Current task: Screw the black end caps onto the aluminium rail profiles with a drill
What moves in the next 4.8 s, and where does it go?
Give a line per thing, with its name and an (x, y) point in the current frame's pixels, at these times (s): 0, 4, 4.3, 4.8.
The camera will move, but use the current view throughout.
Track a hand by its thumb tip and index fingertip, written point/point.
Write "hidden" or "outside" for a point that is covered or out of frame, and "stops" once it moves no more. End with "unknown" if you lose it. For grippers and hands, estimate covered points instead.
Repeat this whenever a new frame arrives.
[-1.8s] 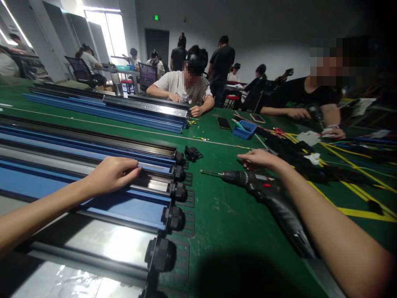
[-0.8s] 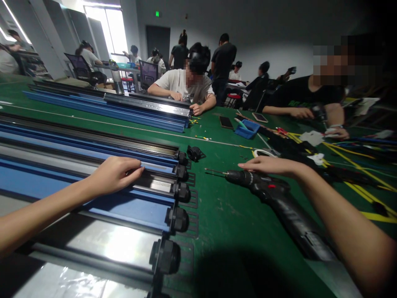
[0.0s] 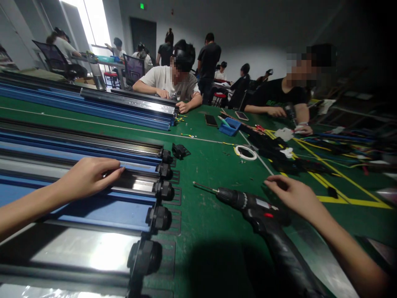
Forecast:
black aluminium rail profile: hidden (42, 70) (86, 111) (90, 122)
left hand: (121, 173)/(115, 177) (54, 74)/(44, 73) (96, 100)/(82, 111) (100, 119)/(88, 127)
right hand: (264, 183)/(266, 182) (140, 116)/(155, 122) (151, 129)/(161, 133) (148, 138)/(157, 144)

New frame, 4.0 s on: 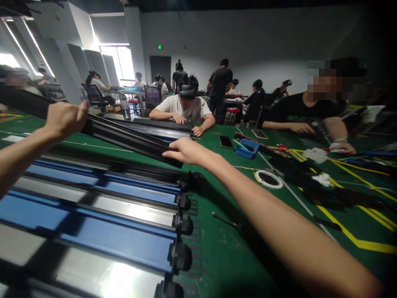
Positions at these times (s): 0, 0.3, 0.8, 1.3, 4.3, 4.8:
black aluminium rail profile: (96, 127) (119, 146) (122, 153) (105, 164) (106, 179) (107, 172)
left hand: (100, 122)/(93, 121) (125, 135)/(114, 143) (127, 149)/(117, 155) (119, 156)/(115, 159) unknown
right hand: (163, 156)/(174, 158) (169, 160)/(178, 162) (167, 168)/(175, 172) (152, 171)/(161, 170) (147, 182)/(158, 183) (204, 174)/(193, 167)

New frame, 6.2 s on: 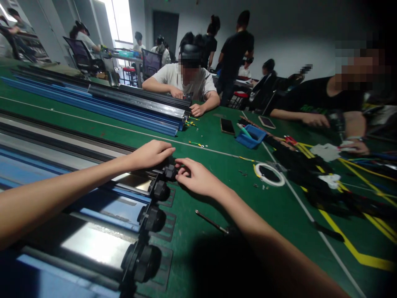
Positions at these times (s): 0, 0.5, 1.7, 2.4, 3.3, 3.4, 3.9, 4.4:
black aluminium rail profile: (84, 145) (95, 148) (86, 146) stops
left hand: (176, 150)/(167, 158) (174, 163)/(172, 166) (173, 143)/(170, 155) stops
right hand: (178, 175)/(172, 164) (244, 170)/(245, 171) (194, 206)/(186, 202) (194, 209)/(186, 205) (195, 207)/(191, 209) (195, 207)/(192, 209) (196, 208)/(198, 211) (201, 216)/(202, 213)

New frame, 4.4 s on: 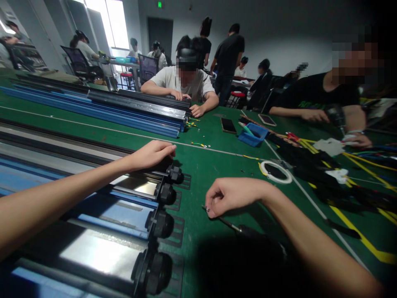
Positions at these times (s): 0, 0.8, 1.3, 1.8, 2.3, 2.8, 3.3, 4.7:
black cordless drill: (263, 244) (263, 244) (280, 253) (293, 260) (248, 196) (236, 176) (233, 172) (234, 173)
black aluminium rail profile: (86, 151) (67, 150) (66, 148) (68, 148) (69, 145) (84, 141) (91, 143) (91, 141)
small screw: (203, 207) (204, 207) (203, 204) (203, 202) (190, 172) (175, 169) (172, 169) hidden
left hand: (177, 147)/(173, 158) (175, 153)/(166, 161) (171, 155)/(163, 164) (170, 158)/(162, 165) (166, 162)/(167, 164) stops
right hand: (211, 219)/(211, 216) (272, 245)/(272, 212) unknown

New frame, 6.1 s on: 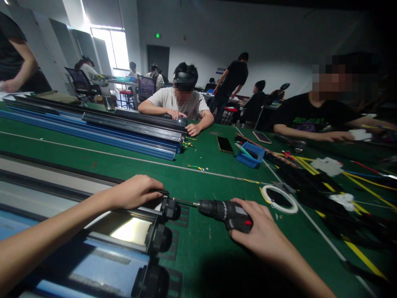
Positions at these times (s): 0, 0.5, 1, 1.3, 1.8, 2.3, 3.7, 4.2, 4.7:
black aluminium rail profile: (76, 180) (75, 181) (77, 180) (78, 180) (79, 180) (80, 181) (83, 181) stops

